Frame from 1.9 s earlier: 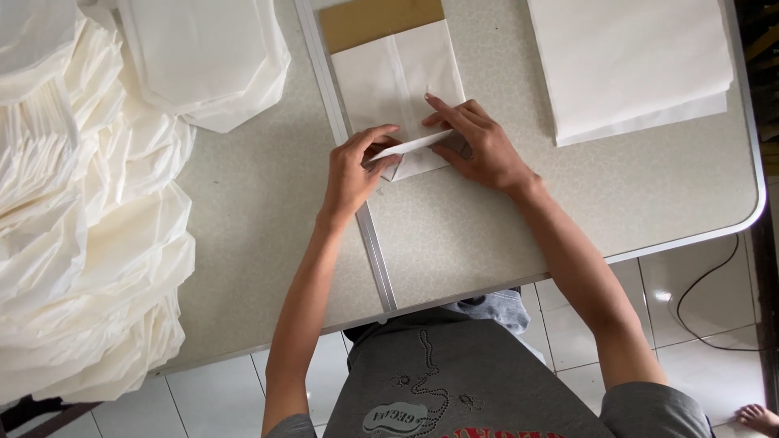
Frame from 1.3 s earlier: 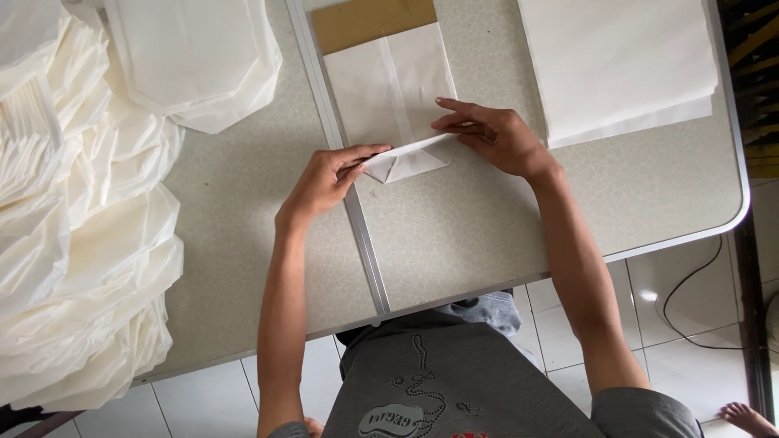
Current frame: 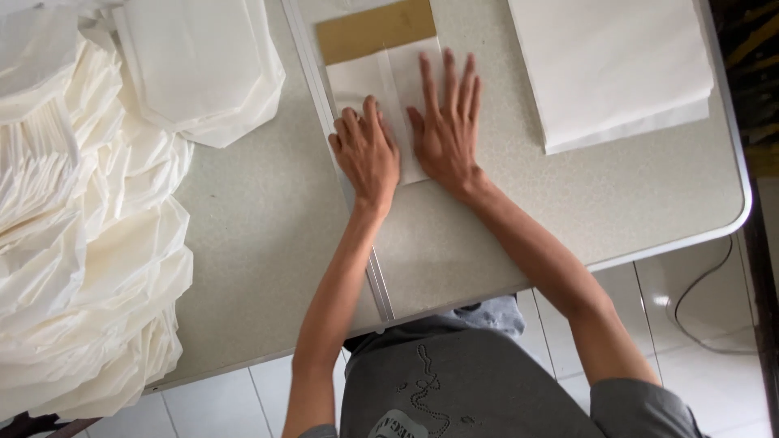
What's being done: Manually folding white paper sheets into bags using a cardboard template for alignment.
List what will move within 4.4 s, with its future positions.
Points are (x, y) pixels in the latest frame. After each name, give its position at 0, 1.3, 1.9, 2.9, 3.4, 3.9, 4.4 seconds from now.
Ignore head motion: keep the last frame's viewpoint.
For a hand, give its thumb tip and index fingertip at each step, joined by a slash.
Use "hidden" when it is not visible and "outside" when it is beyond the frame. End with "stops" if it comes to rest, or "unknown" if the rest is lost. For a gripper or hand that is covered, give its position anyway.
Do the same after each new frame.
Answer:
white paper bag: (392, 107) (397, 110) (413, 184) (423, 95) outside (374, 108) (375, 104)
yellow-brown cardboard template: (376, 32) (345, 36) (337, 157) (322, 134) (362, 128) (404, 147) (404, 147)
left hand: (375, 118)/(374, 106) (328, 130)/(305, 112) (342, 164)/(345, 143) (288, 135)/(273, 124) (313, 130)/(303, 135) (362, 156)/(377, 141) (340, 151)/(355, 141)
right hand: (408, 103)/(427, 58) (442, 109)/(468, 20) (423, 156)/(410, 91) (493, 63)/(509, 18) (587, 73)/(663, 63) (406, 183)/(424, 121) (414, 157)/(421, 135)

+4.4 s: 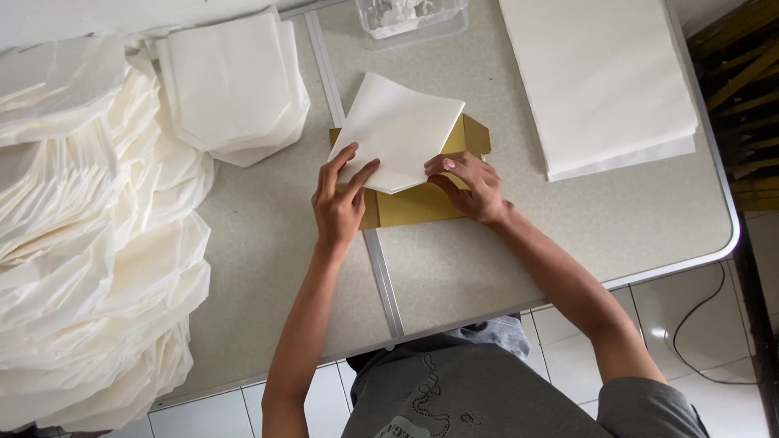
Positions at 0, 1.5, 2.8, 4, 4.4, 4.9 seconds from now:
white paper bag: (397, 131) (388, 135) (380, 149) (380, 139) (387, 142) (380, 147)
left hand: (360, 173)/(375, 163) (400, 200)/(400, 198) (397, 209)/(394, 213) (405, 203)/(402, 200) (408, 205)/(406, 203) (407, 208)/(407, 208)
right hand: (430, 179)/(440, 159) (414, 192)/(432, 163) (449, 131)/(476, 91) (407, 193)/(403, 185) (418, 193)/(412, 190) (416, 186)/(408, 186)

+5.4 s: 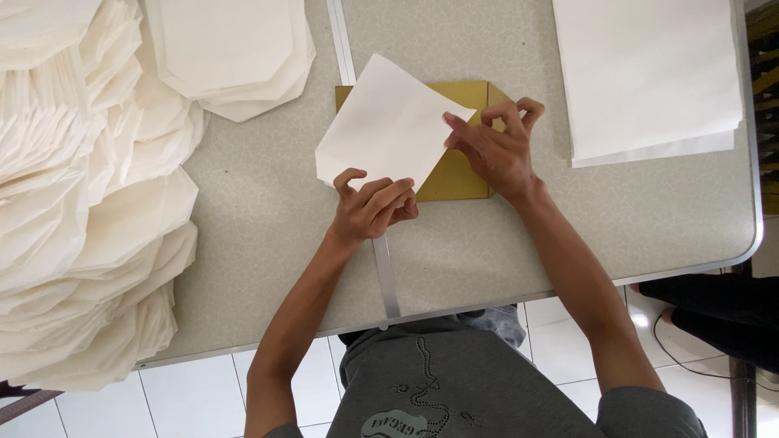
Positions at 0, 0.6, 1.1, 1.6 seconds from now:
white paper bag: (389, 125) (407, 133) (401, 117) (393, 115)
left hand: (410, 191)/(410, 189) (328, 194)/(326, 186) (326, 143)/(301, 136) (350, 153)/(346, 130)
right hand: (445, 135)/(444, 118) (506, 87)/(537, 43) (434, 158)/(429, 154) (431, 159)/(440, 160)

